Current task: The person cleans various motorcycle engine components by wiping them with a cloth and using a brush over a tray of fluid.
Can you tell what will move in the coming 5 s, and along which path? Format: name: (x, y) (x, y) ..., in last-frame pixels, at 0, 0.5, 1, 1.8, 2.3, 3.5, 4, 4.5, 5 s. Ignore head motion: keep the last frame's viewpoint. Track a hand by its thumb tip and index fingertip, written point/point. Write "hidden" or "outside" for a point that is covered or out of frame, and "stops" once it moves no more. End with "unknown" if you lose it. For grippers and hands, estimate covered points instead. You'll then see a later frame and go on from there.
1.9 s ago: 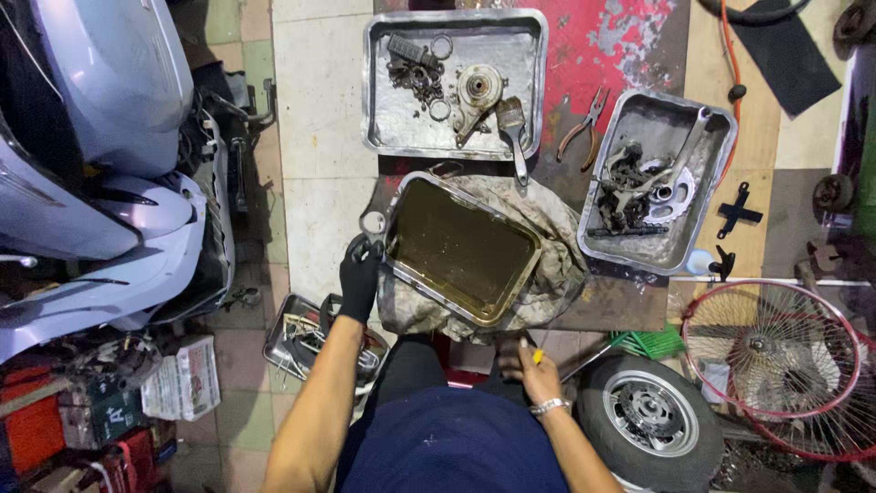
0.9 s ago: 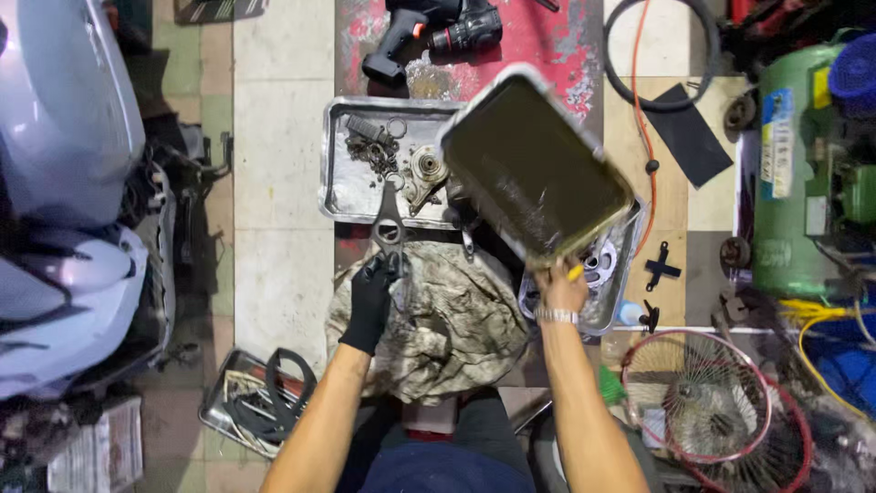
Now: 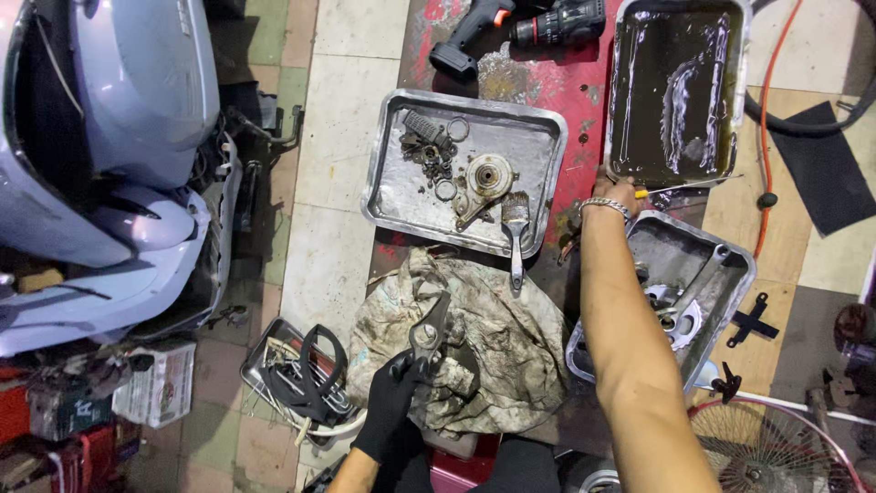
metal tray of dark fluid: (676, 92) (652, 185) (652, 185) (652, 185) hidden hidden hidden hidden hidden
flat metal arm with ring hole: (426, 336) (431, 352) (424, 343) (448, 349) (445, 359) (439, 366) (439, 367) (442, 362) (445, 363)
yellow-handled screwdriver: (668, 189) (543, 390) (522, 363) (494, 431) (483, 436) (464, 400) (483, 414) (495, 428) (488, 428)
left hand: (423, 364)/(422, 358) (414, 375)/(416, 379) (407, 367)/(412, 364) (434, 341)/(433, 330) (434, 348)/(425, 329) (428, 358)/(425, 340) stops
right hand: (632, 170)/(637, 171) (539, 368)/(538, 373) (510, 384)/(524, 364) (500, 450)/(506, 435) (487, 454)/(487, 441) (470, 425)/(469, 404) (492, 441)/(493, 422) (503, 446)/(499, 427) (500, 449)/(488, 428)

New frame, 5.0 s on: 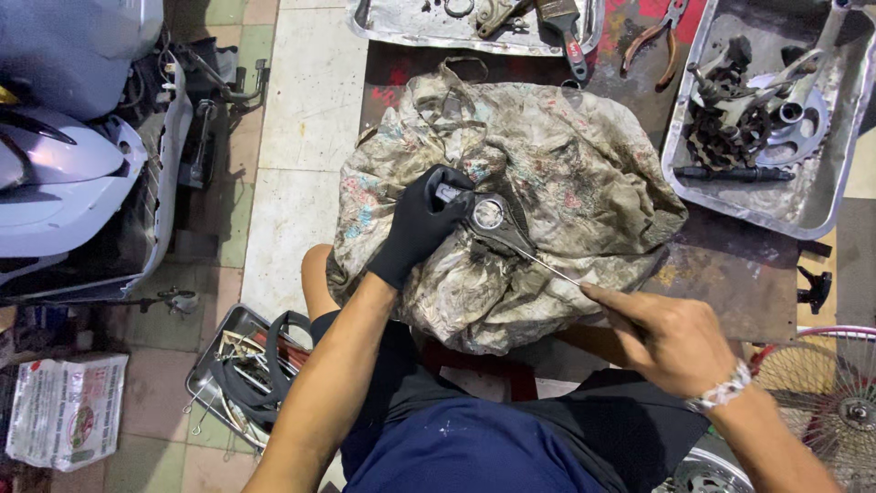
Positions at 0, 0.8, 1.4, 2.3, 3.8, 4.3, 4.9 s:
flat metal arm with ring hole: (489, 214) (490, 214) (491, 213) (494, 214) hidden (458, 222) (459, 230)
yellow-handled screwdriver: (579, 286) (572, 315) (549, 295) (543, 273) (621, 342) (521, 285) (505, 264)
left hand: (468, 202)/(464, 188) (469, 199)/(465, 189) (473, 198)/(468, 188) (477, 200)/(470, 191) (450, 295)/(458, 275) (441, 241)/(449, 263) (443, 248)/(446, 270)
right hand: (606, 320)/(579, 283) (581, 345)/(576, 312) (560, 329)/(560, 297) (556, 316)/(558, 281) (625, 361)/(634, 340) (540, 314)/(534, 277) (530, 304)/(512, 263)

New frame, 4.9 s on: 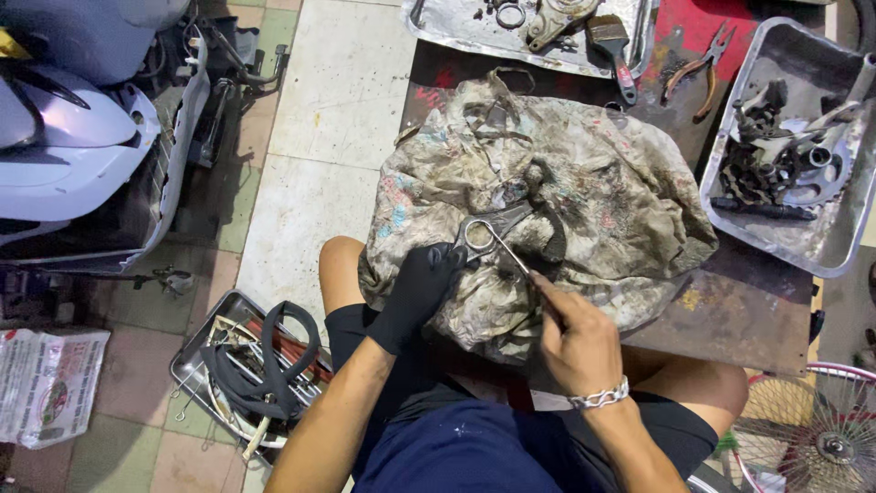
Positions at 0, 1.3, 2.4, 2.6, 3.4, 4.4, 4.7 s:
yellow-handled screwdriver: (527, 274) (524, 287) (527, 282) (517, 285) (540, 279) (554, 266) (541, 271)
left hand: (463, 252)/(461, 274) (473, 260)/(476, 274) (472, 254)/(475, 275) (473, 253)/(477, 272) (471, 255)/(476, 273) (470, 256)/(475, 275) (477, 266)/(470, 276)
right hand: (547, 315)/(535, 274) (529, 329)/(529, 299) (534, 314)/(531, 282) (528, 314)/(525, 284) (552, 305)/(548, 277) (563, 299)/(560, 269) (543, 301)/(544, 272)

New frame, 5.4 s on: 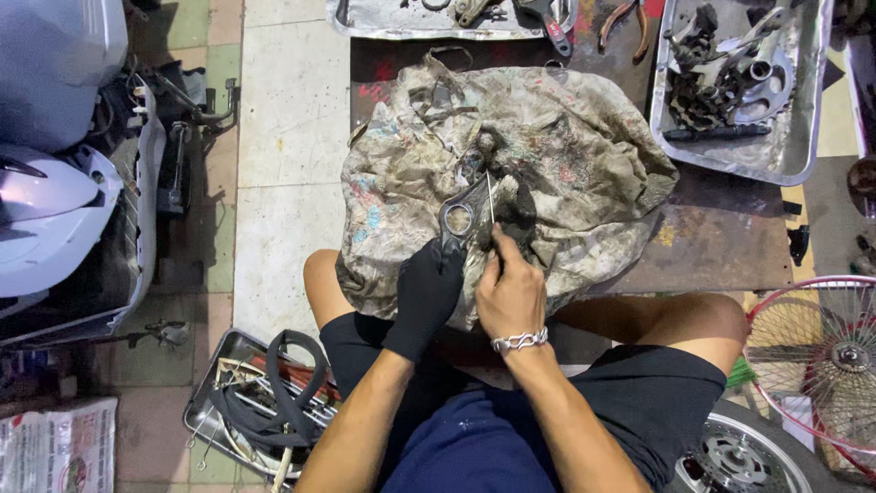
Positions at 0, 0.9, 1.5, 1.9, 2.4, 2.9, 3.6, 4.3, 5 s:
yellow-handled screwdriver: (494, 229) (509, 236) (509, 271) (505, 285) (490, 282) (481, 267) (484, 280) (465, 285) (471, 248)
left hand: (456, 249)/(451, 261) (463, 252)/(457, 257) (464, 248)/(454, 264) (454, 253)/(453, 265) (443, 246)/(455, 259) (438, 250)/(435, 268) (444, 260)/(447, 269) stops
right hand: (493, 262)/(493, 231) (518, 269)/(513, 232) (531, 306)/(516, 275) (519, 309)/(510, 285) (503, 307)/(494, 282) (503, 296)/(488, 270) (504, 300)/(490, 278) (478, 305)/(475, 285) (481, 266)/(478, 246)

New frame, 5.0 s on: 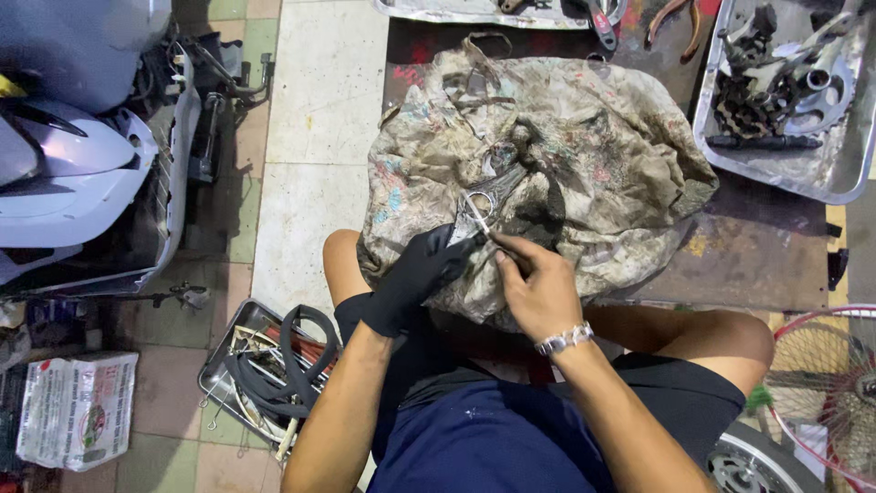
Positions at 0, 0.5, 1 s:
yellow-handled screwdriver: (494, 238) (556, 248) (530, 243)
left hand: (469, 248)/(472, 248) (445, 234)/(437, 184) (443, 248)/(437, 235)
right hand: (503, 257)/(501, 236) (558, 264)/(566, 242) (542, 265)/(541, 234)

